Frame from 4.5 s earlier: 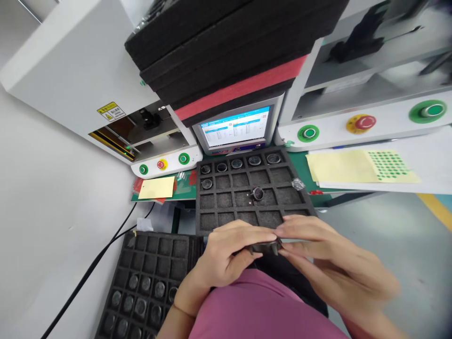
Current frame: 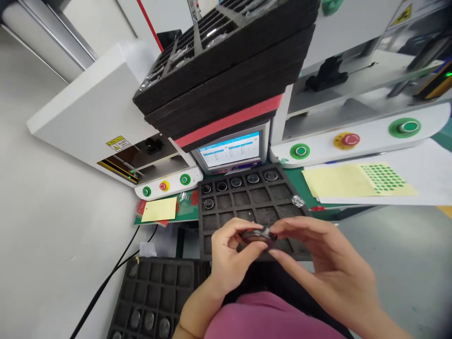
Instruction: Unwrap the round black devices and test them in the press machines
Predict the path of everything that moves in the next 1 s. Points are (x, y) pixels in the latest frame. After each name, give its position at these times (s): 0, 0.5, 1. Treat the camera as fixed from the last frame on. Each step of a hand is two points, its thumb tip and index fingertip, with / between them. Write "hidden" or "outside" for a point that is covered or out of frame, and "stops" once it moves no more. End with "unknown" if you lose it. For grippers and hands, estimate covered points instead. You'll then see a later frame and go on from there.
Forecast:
round black smartwatch: (258, 236) (272, 244) (267, 257)
left hand: (272, 244)/(264, 234) (265, 261)/(278, 254) (276, 264)/(267, 251)
right hand: (275, 245)/(283, 227) (285, 247)/(291, 221) (290, 260)/(301, 238)

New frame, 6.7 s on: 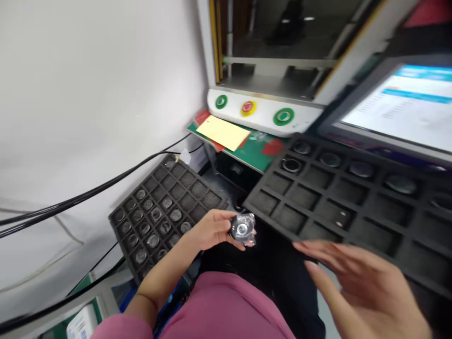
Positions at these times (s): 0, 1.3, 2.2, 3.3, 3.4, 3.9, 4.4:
round black smartwatch: (242, 228) (315, 284) (307, 320) (321, 317) (320, 316) (320, 313) (317, 311)
clear plastic wrapper: (246, 230) outside stops
left hand: (228, 224)/(249, 225) (318, 312)/(331, 273) (301, 307)/(320, 308) outside/(342, 304) outside/(342, 304) outside/(350, 309) (316, 335)/(348, 307)
right hand: (305, 262)/(331, 250) (371, 312)/(402, 324) (325, 333)/(376, 315) (349, 337)/(369, 328) (348, 336)/(368, 328) (338, 326)/(357, 318) (328, 323)/(332, 294)

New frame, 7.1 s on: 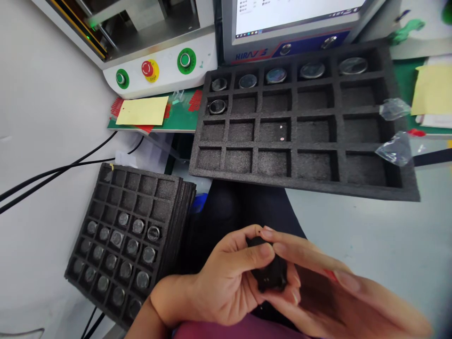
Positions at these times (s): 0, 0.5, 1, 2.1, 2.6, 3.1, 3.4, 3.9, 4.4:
round black smartwatch: (268, 266) (265, 260) (258, 257) (250, 143) stops
round black smartwatch: (124, 219) (124, 219) (124, 219) (124, 219) (124, 226) (202, 229) (272, 244) (261, 215) (284, 217)
clear plastic wrapper: hidden hidden hidden hidden hidden (211, 226) (273, 247) (406, 184) (406, 184)
left hand: (269, 243)/(279, 254) (262, 237)/(274, 247) (264, 233)/(263, 239) (161, 196)/(161, 190) (129, 230)/(124, 221) (185, 240)/(211, 215) (263, 259)/(276, 231) (261, 225)/(268, 205) (286, 239)/(286, 204)

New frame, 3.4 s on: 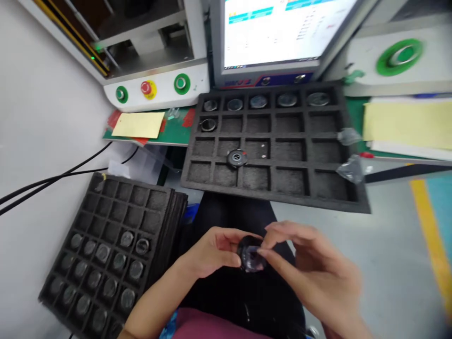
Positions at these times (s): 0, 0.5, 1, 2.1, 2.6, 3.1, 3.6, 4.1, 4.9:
round black smartwatch: (251, 253) (244, 226) (262, 227) (262, 266) (268, 285) (264, 249) (265, 253) (267, 251) (248, 232)
clear plastic wrapper: (254, 257) (358, 200) stops
left hand: (241, 267)/(256, 241) (241, 236)/(249, 217) (260, 248)/(263, 216) (247, 254)/(261, 222) (244, 301)/(262, 259) (270, 285)/(264, 226) (272, 285)/(270, 232) (270, 280)/(272, 235) (243, 235)/(267, 227)
right hand: (259, 251)/(266, 237) (378, 181)/(407, 177) (386, 207)/(432, 213) (274, 259)/(288, 238) (269, 268)/(280, 247) (282, 259)/(287, 270) (272, 261)/(280, 272) (270, 260)/(283, 274) (287, 232)/(285, 223)

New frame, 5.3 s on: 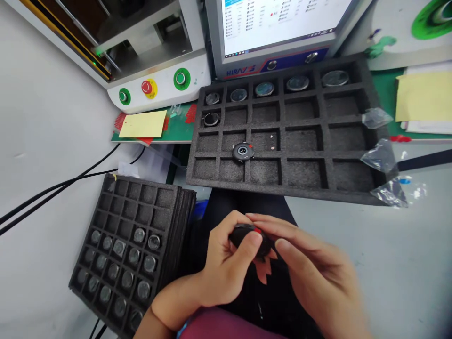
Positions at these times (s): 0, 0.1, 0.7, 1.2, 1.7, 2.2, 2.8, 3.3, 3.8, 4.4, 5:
round black smartwatch: (243, 152) (243, 152) (243, 152) (243, 152) (243, 152) (243, 152) (243, 152) (243, 152) (249, 127) (196, 112) (232, 78)
round black smartwatch: (252, 241) (254, 241) (262, 255) (266, 263) (263, 266) (267, 269) (263, 249) (351, 179) (389, 125) (283, 90) (273, 83)
left hand: (260, 233)/(262, 244) (265, 241)/(269, 248) (274, 268)/(280, 260) (285, 281)/(291, 265) (255, 241)/(274, 274) (261, 245)/(282, 284) (255, 225)/(272, 246) (283, 159)/(282, 167) (254, 123)/(249, 114) (196, 82)/(201, 107) (242, 45)/(228, 77)
right hand: (276, 241)/(261, 229) (274, 240)/(264, 234) (274, 248)/(274, 250) (282, 254)/(276, 249) (291, 309)/(306, 264) (263, 286)/(293, 272) (264, 259)/(295, 268) (334, 198)/(434, 167) (366, 145)/(433, 124) (267, 93)/(276, 89) (259, 82)/(262, 79)

